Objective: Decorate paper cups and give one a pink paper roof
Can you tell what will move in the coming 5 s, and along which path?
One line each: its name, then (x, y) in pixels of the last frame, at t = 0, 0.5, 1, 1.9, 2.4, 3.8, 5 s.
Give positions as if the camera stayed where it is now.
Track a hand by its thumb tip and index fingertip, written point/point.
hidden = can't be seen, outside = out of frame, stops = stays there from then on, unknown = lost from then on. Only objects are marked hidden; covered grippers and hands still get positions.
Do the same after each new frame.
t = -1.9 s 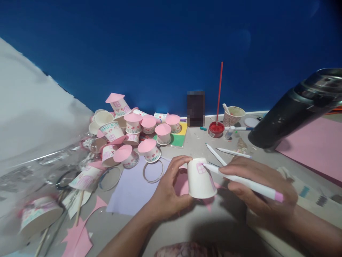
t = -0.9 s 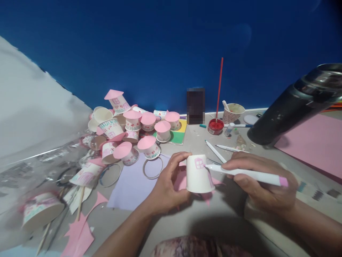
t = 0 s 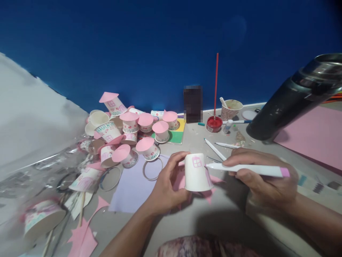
white paper cup with pink window drawings: (197, 172) (197, 175) (198, 176) (198, 176) (199, 178) (200, 177) (194, 165)
white marker with pink end: (247, 169) (242, 172) (239, 177) (249, 170) (245, 177) (247, 166) (226, 146)
left hand: (193, 191)/(190, 156) (189, 192)/(191, 157) (190, 194)/(194, 159) (196, 195)/(194, 159) (193, 196)/(193, 160) (199, 194)/(195, 160) (195, 182)/(185, 152)
right hand: (235, 166)/(227, 167) (228, 169)/(225, 173) (224, 176)/(221, 176) (233, 165)/(230, 172) (229, 174)/(225, 179) (233, 163)/(229, 164) (219, 148)/(213, 145)

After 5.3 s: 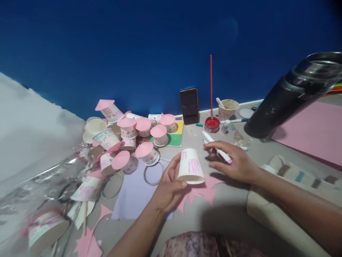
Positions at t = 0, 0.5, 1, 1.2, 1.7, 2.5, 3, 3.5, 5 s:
white paper cup with pink window drawings: (191, 166) (195, 168) (195, 170) (192, 167) (190, 166) (198, 174) stops
white marker with pink end: (217, 147) (210, 154) (210, 151) (225, 144) (228, 139) (228, 156) (227, 156) (230, 155) (234, 153)
left hand: (190, 184)/(184, 154) (195, 192)/(188, 153) (188, 186)/(187, 154) (187, 182)/(184, 154) (191, 183)/(181, 153) (198, 190)/(191, 159) stops
right hand: (209, 162)/(205, 148) (204, 187)/(197, 155) (207, 182)/(199, 151) (217, 150)/(213, 142) (227, 134)/(223, 139) (217, 157)/(217, 159) (217, 158)/(217, 160) (220, 155)/(219, 158) (221, 151)/(222, 156)

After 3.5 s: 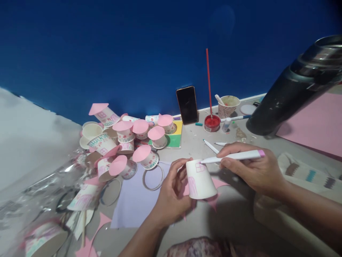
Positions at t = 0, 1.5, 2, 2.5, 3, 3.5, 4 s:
white marker with pink end: (232, 157) (237, 155) (235, 157) (234, 158) (235, 158) (239, 152) (237, 156)
right hand: (222, 157)/(220, 162) (223, 153)/(224, 158) (222, 157)/(221, 162) (221, 159)/(220, 164) (221, 157)/(221, 161) (226, 149)/(225, 156) (224, 154)/(223, 159)

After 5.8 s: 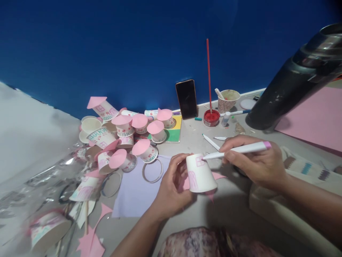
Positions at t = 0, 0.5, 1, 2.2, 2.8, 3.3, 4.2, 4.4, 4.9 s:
white paper cup with pink window drawings: (200, 173) (191, 161) (189, 156) (189, 144) (189, 144) (189, 144) (189, 144) (189, 144) (188, 139)
white marker with pink end: (236, 151) (235, 132) (225, 140) (233, 131) (215, 170) (213, 169) (207, 132) (196, 118) (195, 129)
small pink marker cap: hidden hidden hidden (173, 200) (186, 189) (188, 184) (188, 139) (181, 123) (183, 130)
left hand: (199, 191)/(191, 158) (192, 179)/(181, 150) (188, 164)/(180, 146) (165, 174)/(167, 172) (183, 191)/(180, 192) (191, 188)/(187, 186) (193, 140)/(194, 142) (184, 120)/(185, 124) (193, 156)/(194, 139)
right hand: (223, 151)/(222, 156) (229, 127)/(223, 133) (222, 140)/(217, 139) (227, 128)/(225, 132) (211, 175)/(208, 174) (209, 173)/(207, 174) (215, 137)/(212, 138) (219, 144)/(223, 143) (221, 147)/(214, 138)

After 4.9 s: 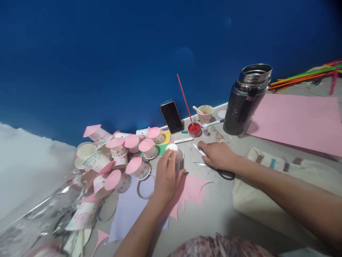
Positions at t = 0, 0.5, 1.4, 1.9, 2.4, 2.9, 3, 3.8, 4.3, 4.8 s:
white paper cup with pink window drawings: (175, 153) (174, 158) (174, 169) (175, 176) (175, 178) (176, 177) (176, 176) (177, 175) stops
white marker with teal end: (200, 151) (197, 149) (191, 166) (181, 186) (179, 191) (180, 191) (180, 189) (186, 187) (187, 185) (188, 183)
right hand: (205, 155)/(199, 148) (199, 155)/(191, 149) (197, 164)/(198, 163) (191, 180)/(192, 182) (190, 185)/(190, 187) (190, 186)/(190, 187) (190, 184)/(191, 186) (195, 181)/(194, 184) (197, 180)/(195, 183) (197, 177)/(197, 181)

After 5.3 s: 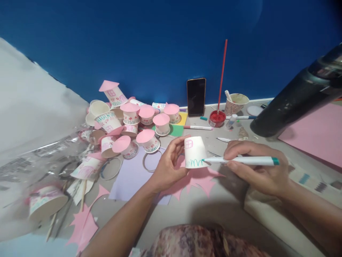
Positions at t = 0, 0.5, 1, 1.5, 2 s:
white paper cup with pink window drawings: (195, 152) (195, 151) (194, 150) (193, 149) (202, 156)
white marker with teal end: (240, 161) (242, 163) (244, 159) (251, 142) (217, 145)
left hand: (194, 168)/(189, 139) (197, 168)/(188, 139) (196, 167)/(186, 139) (194, 166)/(185, 138) (204, 181)/(194, 140)
right hand: (226, 161)/(227, 165) (227, 162)/(228, 165) (230, 159)/(230, 162) (237, 145)/(230, 141) (207, 174)/(204, 142)

